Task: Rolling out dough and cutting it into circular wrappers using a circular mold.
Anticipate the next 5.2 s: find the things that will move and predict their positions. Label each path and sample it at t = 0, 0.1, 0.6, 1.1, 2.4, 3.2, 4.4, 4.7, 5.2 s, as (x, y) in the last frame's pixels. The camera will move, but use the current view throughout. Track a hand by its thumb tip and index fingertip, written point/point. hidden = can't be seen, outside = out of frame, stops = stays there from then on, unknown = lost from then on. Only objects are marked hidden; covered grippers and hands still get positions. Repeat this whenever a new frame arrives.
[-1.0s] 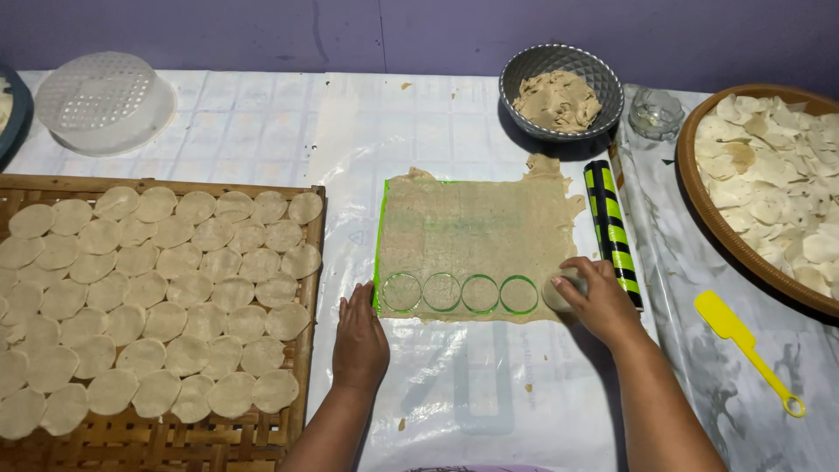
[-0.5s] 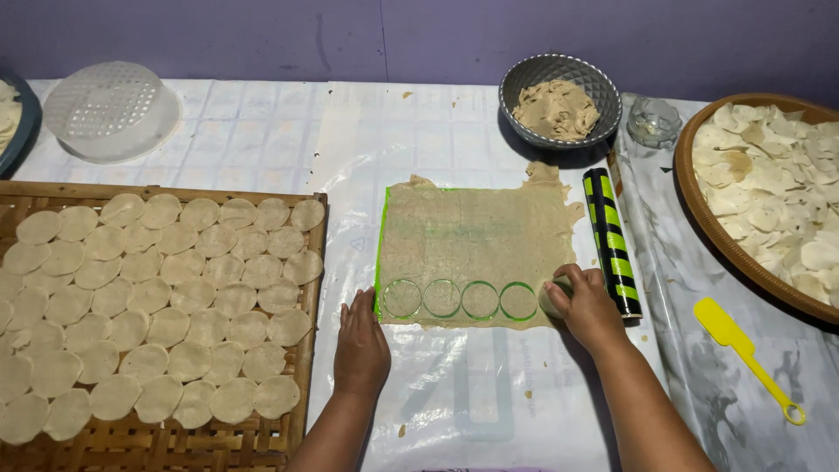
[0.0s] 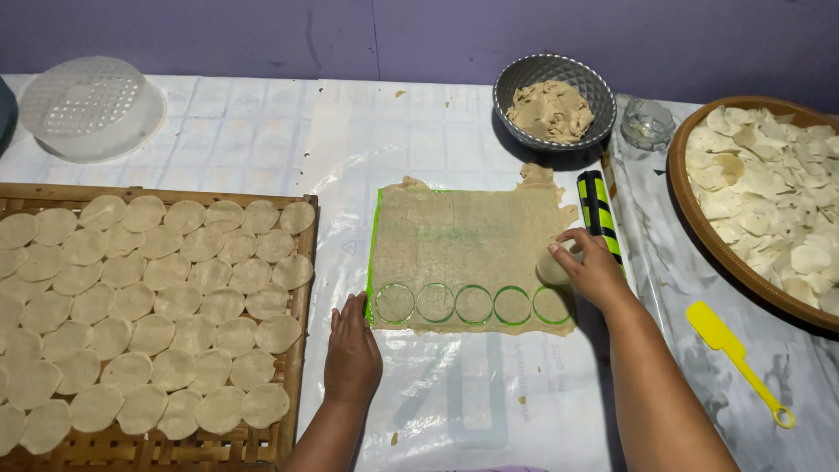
small translucent circular mold: (556, 265) (555, 261) (547, 263) (528, 261) (484, 265) (478, 265) (442, 260) (411, 266) (406, 266)
right hand: (551, 250)/(560, 241) (547, 250)/(556, 241) (539, 250)/(549, 243) (517, 249)/(529, 236) (471, 257)/(482, 244) (462, 251)/(475, 241) (426, 252)/(437, 240) (396, 262)/(405, 247) (393, 267)/(402, 252)

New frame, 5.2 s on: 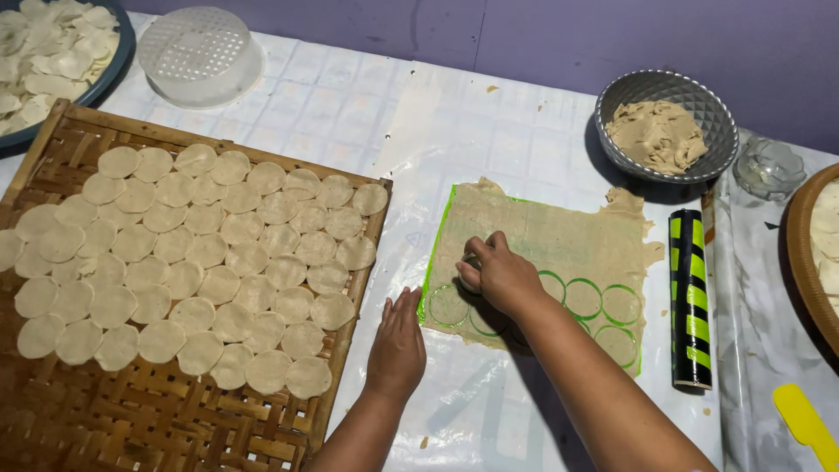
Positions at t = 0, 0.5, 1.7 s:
small translucent circular mold: (472, 271) (462, 241) (492, 220)
right hand: (459, 270)/(469, 256) (452, 233)/(462, 220) (483, 198)/(490, 190)

